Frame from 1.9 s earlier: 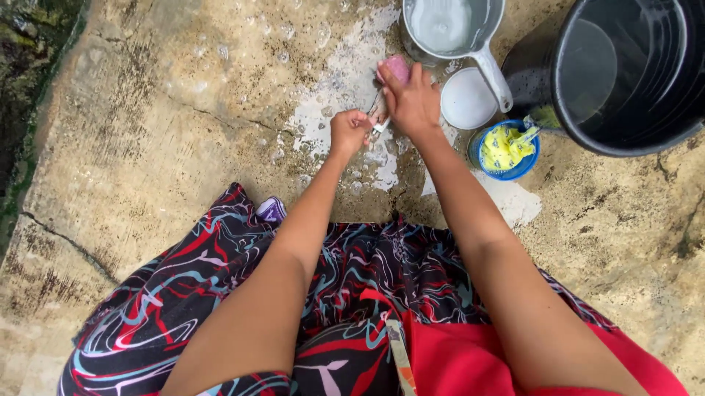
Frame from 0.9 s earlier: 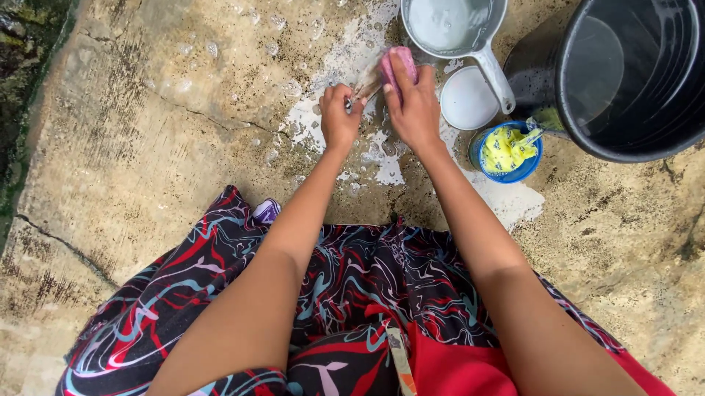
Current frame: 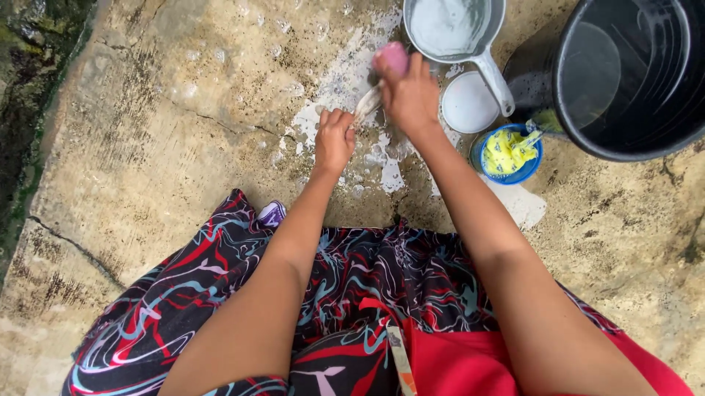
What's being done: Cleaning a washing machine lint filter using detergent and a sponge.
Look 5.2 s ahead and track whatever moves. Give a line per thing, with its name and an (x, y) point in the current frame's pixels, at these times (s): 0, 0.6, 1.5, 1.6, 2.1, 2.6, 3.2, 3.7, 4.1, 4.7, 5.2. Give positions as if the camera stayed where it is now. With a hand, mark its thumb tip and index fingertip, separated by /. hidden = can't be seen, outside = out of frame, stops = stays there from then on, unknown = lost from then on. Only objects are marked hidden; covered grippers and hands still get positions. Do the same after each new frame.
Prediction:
white lint filter with mesh bag: (365, 106) (367, 105) (355, 114) (353, 115) (369, 98) (362, 112) (364, 84) (368, 71) (366, 71) (366, 80) (366, 41)
pink scrub brush: (392, 63) (392, 79) (382, 85) (373, 93) (407, 63) (387, 88) (416, 79) stops
left hand: (348, 129)/(352, 120) (340, 129)/(353, 121) (344, 118)/(344, 111) (346, 121)/(348, 114) (351, 121)/(351, 117) (358, 117)/(352, 117) (359, 114)/(348, 101) (375, 79)/(363, 72) (363, 85)/(357, 79) (360, 75)/(375, 59) (354, 43)/(355, 46)
right hand: (386, 82)/(381, 58) (381, 103)/(372, 85) (382, 100)/(382, 81) (360, 115)/(351, 95) (393, 82)/(385, 60) (388, 99)/(381, 75) (402, 98)/(405, 66) (402, 101)/(405, 66) stops

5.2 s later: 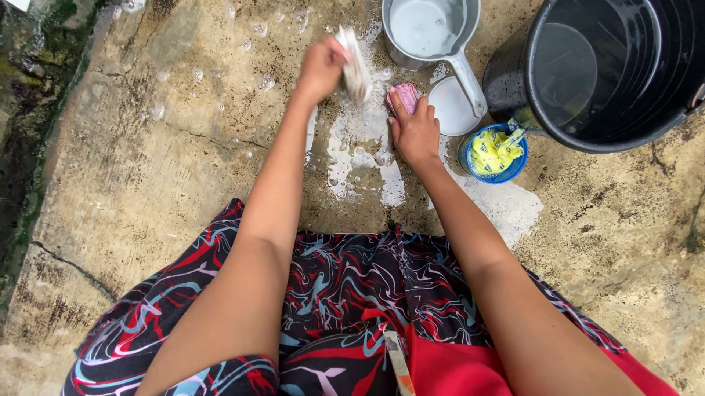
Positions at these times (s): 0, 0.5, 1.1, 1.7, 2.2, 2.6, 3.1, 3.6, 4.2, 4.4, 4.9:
white lint filter with mesh bag: (354, 65) (349, 109) (358, 102) (352, 120) (350, 119) (349, 124) (346, 120) (357, 106) (361, 99) (360, 102) (363, 108)
pink scrub brush: (403, 100) (403, 101) (408, 89) (375, 105) (403, 95) (379, 98) (364, 103) (379, 77) (401, 98) (402, 101) (404, 105)
left hand: (342, 67)/(344, 69) (335, 121)/(335, 110) (339, 119)/(333, 114) (342, 132)/(337, 133) (335, 131)/(335, 133) (337, 136)/(340, 138) (339, 133)/(345, 139) (352, 120)/(354, 126) (351, 123)/(342, 97) (353, 136)/(349, 111) (347, 130)/(343, 115)
right hand: (392, 121)/(392, 88) (391, 120)/(391, 89) (397, 103)/(410, 74) (362, 134)/(353, 119) (397, 108)/(395, 80) (377, 115)/(374, 90) (354, 129)/(342, 113) (370, 101)/(363, 73) (389, 111)/(394, 80) (390, 116)/(394, 84) (392, 116)/(398, 86)

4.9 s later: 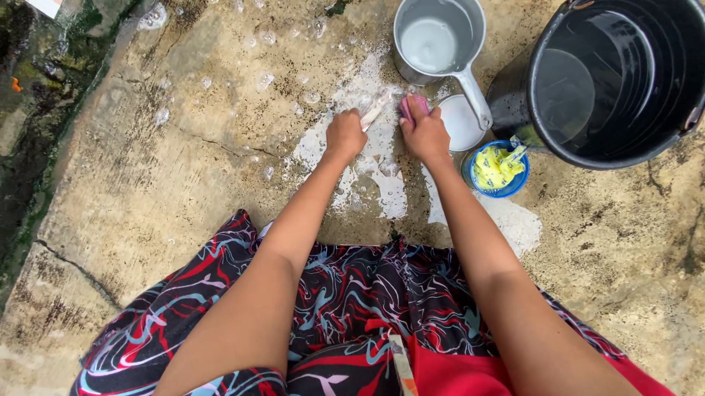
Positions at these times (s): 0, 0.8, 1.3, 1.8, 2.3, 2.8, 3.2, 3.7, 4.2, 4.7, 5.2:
white lint filter with mesh bag: (373, 111) (366, 96) (371, 118) (380, 117) (367, 88) (362, 61) (362, 51) (373, 107) (388, 108) (393, 94) (382, 103)
pink scrub brush: (414, 109) (409, 102) (395, 99) (396, 124) (373, 115) (378, 87) (391, 72) (399, 103) (419, 138) (430, 128) (413, 103)
left hand: (356, 132)/(354, 117) (348, 106)/(351, 102) (368, 99)/(369, 102) (386, 115)/(378, 109) (350, 77)/(363, 69) (356, 61)/(360, 45) (358, 51)/(361, 29) (364, 92)/(368, 92) (374, 88)/(364, 86) (375, 97)/(371, 70) (357, 111)/(378, 97)
right hand: (402, 119)/(409, 91) (397, 117)/(403, 88) (386, 112)/(395, 80) (397, 112)/(405, 91) (370, 136)/(361, 109) (376, 107)/(372, 76) (387, 96)/(385, 62) (390, 121)/(389, 92) (410, 143)/(410, 121) (418, 134)/(416, 112) (403, 113)/(417, 82)

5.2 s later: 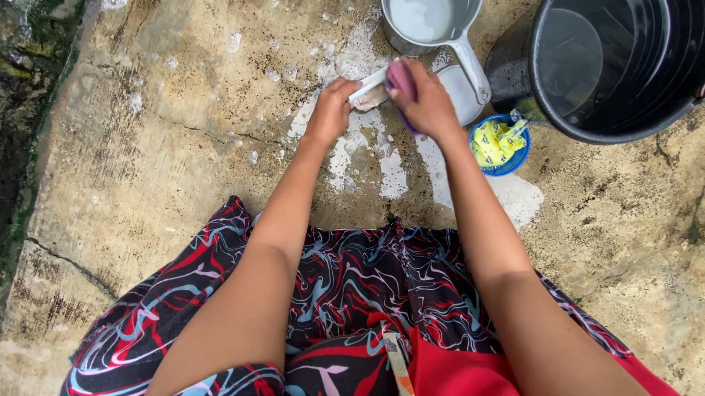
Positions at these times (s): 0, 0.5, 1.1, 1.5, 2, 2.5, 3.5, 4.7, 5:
white lint filter with mesh bag: (370, 90) (355, 88) (357, 110) (349, 117) (355, 107) (352, 98) (344, 66) (348, 70) (344, 58)
pink scrub brush: (401, 88) (390, 80) (381, 86) (365, 99) (378, 92) (363, 111) (396, 103) stops
left hand: (345, 100)/(364, 84) (346, 109)/(344, 85) (349, 124)/(352, 106) (347, 126)/(346, 113) (344, 125)/(346, 108) (340, 125)/(340, 108) (323, 45)/(324, 31) (331, 25)/(341, 11) (338, 29)/(338, 9)
right hand: (391, 100)/(405, 65) (383, 99)/(387, 69) (372, 105)/(370, 86) (368, 115)/(365, 88) (371, 107)/(368, 81) (358, 134)/(346, 110) (395, 54)/(406, 64) outside/(350, 9) (439, 12)/(424, 6)

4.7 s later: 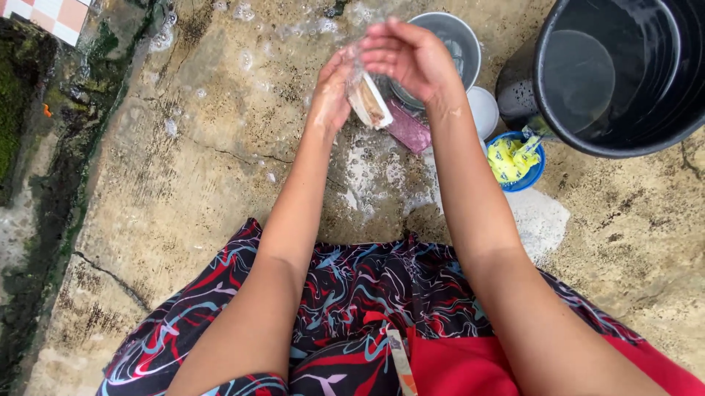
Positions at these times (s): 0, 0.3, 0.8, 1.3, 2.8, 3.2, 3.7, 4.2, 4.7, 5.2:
white lint filter with mesh bag: (367, 97) (363, 86) (381, 60) (426, 31) (374, 69) (401, 63) (419, 44) (412, 42) (352, 77) (366, 95)
left hand: (351, 57)/(360, 44) (357, 61)/(358, 43) (368, 37)/(369, 18) (392, 48)/(395, 57) (374, 91)/(367, 82) (387, 71)/(390, 68) (405, 79)/(404, 53) (388, 63)/(391, 47) (365, 72)/(357, 53) (352, 60)/(372, 61)
right hand: (391, 28)/(368, 43) (455, 39)/(440, 35) (382, 94)/(378, 84) (425, 44)/(408, 59) (409, 47)/(396, 53) (396, 83)/(409, 53) (404, 74)/(427, 24) (407, 64)/(427, 19) (398, 69)/(394, 74) (387, 51)/(376, 63)

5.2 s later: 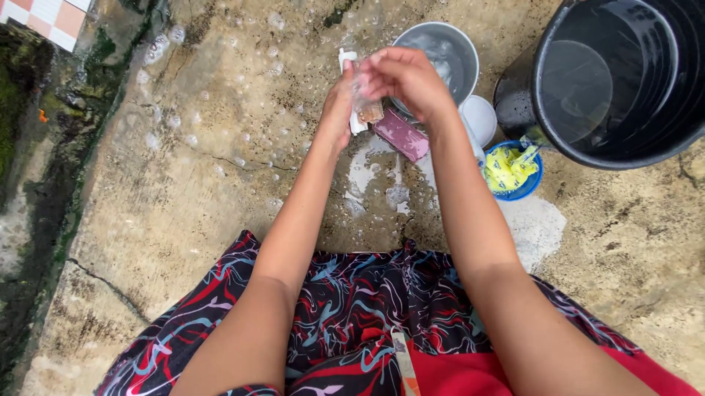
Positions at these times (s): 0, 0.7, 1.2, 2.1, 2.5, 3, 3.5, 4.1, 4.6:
white lint filter with mesh bag: (361, 99) (363, 73) (361, 77) (358, 94) (360, 80) (362, 59) (367, 61) (361, 63) (342, 78)
left hand: (348, 63)/(367, 65) (341, 48)/(362, 45) (339, 49)/(359, 47) (350, 69)/(365, 82) (355, 92)/(354, 69) (349, 38)/(356, 18) (354, 40)/(364, 24) (344, 43)/(359, 29) (327, 62)/(326, 38)
right hand: (383, 55)/(372, 67) (369, 93)/(385, 102) (372, 94)/(391, 97) (442, 49)/(425, 51) (364, 62)/(352, 75) (366, 92)/(368, 78) (373, 80)/(375, 89) (368, 81)/(364, 85) (445, 53)/(434, 57)

